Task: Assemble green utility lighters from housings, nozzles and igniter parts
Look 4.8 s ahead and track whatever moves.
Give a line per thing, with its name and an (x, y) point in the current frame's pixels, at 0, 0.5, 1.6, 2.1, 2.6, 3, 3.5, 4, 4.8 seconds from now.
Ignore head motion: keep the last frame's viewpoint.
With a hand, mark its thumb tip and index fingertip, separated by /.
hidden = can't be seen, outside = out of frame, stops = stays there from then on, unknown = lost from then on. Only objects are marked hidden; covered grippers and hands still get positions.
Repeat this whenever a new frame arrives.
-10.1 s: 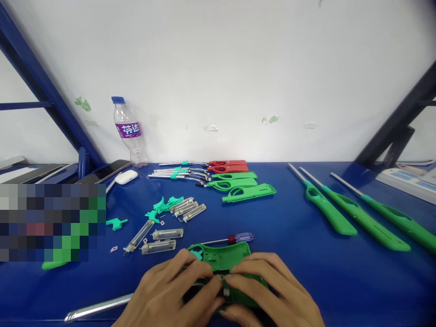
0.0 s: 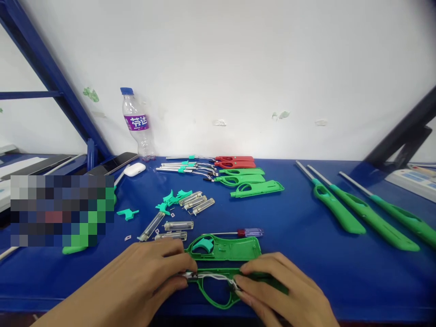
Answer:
green lighter housing half: (228, 283) (239, 282) (246, 281) (249, 280) (254, 288) (241, 284) (236, 283) (240, 282) (237, 283)
metal nozzle with teal collar and wires: (189, 275) (143, 271) (149, 268) (153, 269) (149, 279) (170, 269) (175, 268) stops
left hand: (182, 270)/(196, 281) (231, 276)/(243, 279) (224, 276)/(244, 288) (229, 289)/(239, 289) (233, 292)/(242, 291) (174, 273)/(211, 267) (171, 273)/(209, 268) (174, 245)/(192, 243) (154, 223)/(161, 228)
right hand: (245, 285)/(234, 283) (253, 282)/(237, 266) (252, 288)/(242, 288) (252, 292)/(242, 288) (249, 295)/(241, 280) (252, 296)/(240, 272) unknown

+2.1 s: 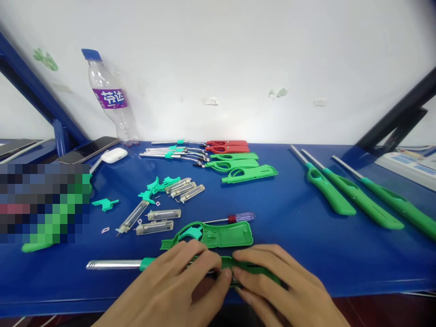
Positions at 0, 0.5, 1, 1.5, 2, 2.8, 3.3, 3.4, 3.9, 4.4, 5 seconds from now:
green lighter housing half: (238, 271) (243, 279) (230, 275) stops
metal nozzle with teal collar and wires: (133, 264) (128, 276) (154, 262) (161, 260) stops
clear fuel tank: (155, 227) (155, 227) (155, 227) (155, 227) (155, 227) (155, 227) (164, 221) (169, 220) (202, 188) (200, 200) (191, 200)
small white valve clip: (140, 221) (140, 221) (140, 221) (140, 221) (140, 221) (140, 221) (140, 221) (140, 221) (140, 221) (140, 219) (162, 197)
left hand: (215, 287)/(228, 280) (220, 289)/(231, 282) (156, 268)/(198, 260) (154, 268)/(197, 259) (154, 239)/(177, 235) (132, 216)/(142, 220) (150, 220)/(158, 221) (159, 219)/(164, 217) (132, 223)/(140, 220) (137, 216)/(138, 229) (161, 198)/(164, 203)
right hand: (242, 282)/(232, 278) (239, 284)/(230, 271) (241, 285)/(229, 263) unknown

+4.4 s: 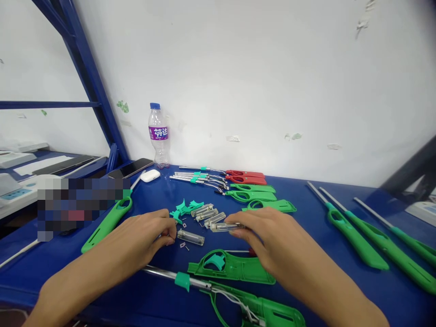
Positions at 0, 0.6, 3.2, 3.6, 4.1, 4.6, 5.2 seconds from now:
metal nozzle with teal collar and wires: (182, 280) (182, 280) (182, 280) (182, 280) (142, 268) (145, 269) (149, 269)
clear fuel tank: (226, 227) (223, 226) (217, 236) (234, 226) (298, 299) outside outside
small white valve clip: (170, 237) (199, 220) (202, 234) (224, 220) (302, 307) outside outside
left hand: (169, 234)/(167, 246) (201, 221)/(199, 226) (204, 232)/(190, 234) (215, 248)/(207, 251) (218, 271)/(227, 286) unknown
right hand: (236, 229)/(223, 227) (228, 232)/(223, 235) (229, 242)/(218, 246) (232, 236)/(229, 239) (268, 285)/(282, 304) (256, 325)/outside outside/(269, 326)

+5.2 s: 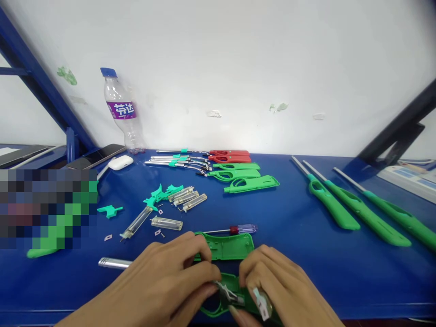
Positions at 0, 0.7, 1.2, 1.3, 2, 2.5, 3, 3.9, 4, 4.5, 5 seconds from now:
green lighter housing half: (232, 291) (229, 282) stops
metal nozzle with teal collar and wires: (117, 264) (135, 253) (137, 251) (136, 251) (134, 251) (132, 254) (134, 255) (135, 258) (135, 258) (126, 256) (126, 257)
left hand: (202, 277)/(223, 293) (200, 277)/(214, 286) (206, 274)/(222, 269) (203, 270)/(218, 274) (203, 267)/(219, 283) (209, 258)/(228, 267) (205, 259)/(225, 266) (206, 254)/(224, 249) (208, 253)/(224, 252) (203, 260)/(218, 246) (204, 260)/(212, 275)
right hand: (242, 299)/(247, 299) (233, 294)/(247, 299) stops

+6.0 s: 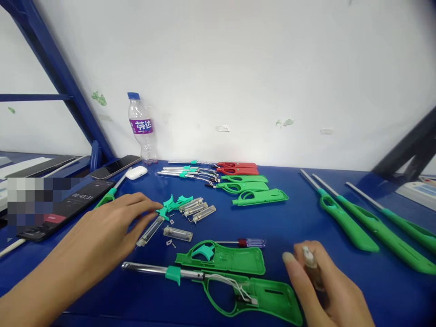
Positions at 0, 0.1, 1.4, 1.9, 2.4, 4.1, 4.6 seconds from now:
green lighter housing half: (249, 296) (249, 296) hidden (244, 296) (245, 300) (233, 295) (236, 297)
metal nozzle with teal collar and wires: (172, 272) (172, 272) (172, 272) (134, 267) (140, 266) (130, 265) (130, 266)
clear fuel tank: (304, 265) (306, 261) (295, 252) stops
small white valve clip: hidden (300, 245) (278, 236) stops
teal plastic trigger: (163, 213) (163, 213) (214, 265) (231, 292) (230, 302) (222, 287) (224, 293)
left hand: (161, 211)/(163, 210) (159, 208)/(160, 206) (205, 264)/(213, 255) (215, 300)/(227, 318) (227, 310)/(228, 316) (214, 281)/(220, 298) (202, 272)/(212, 287)

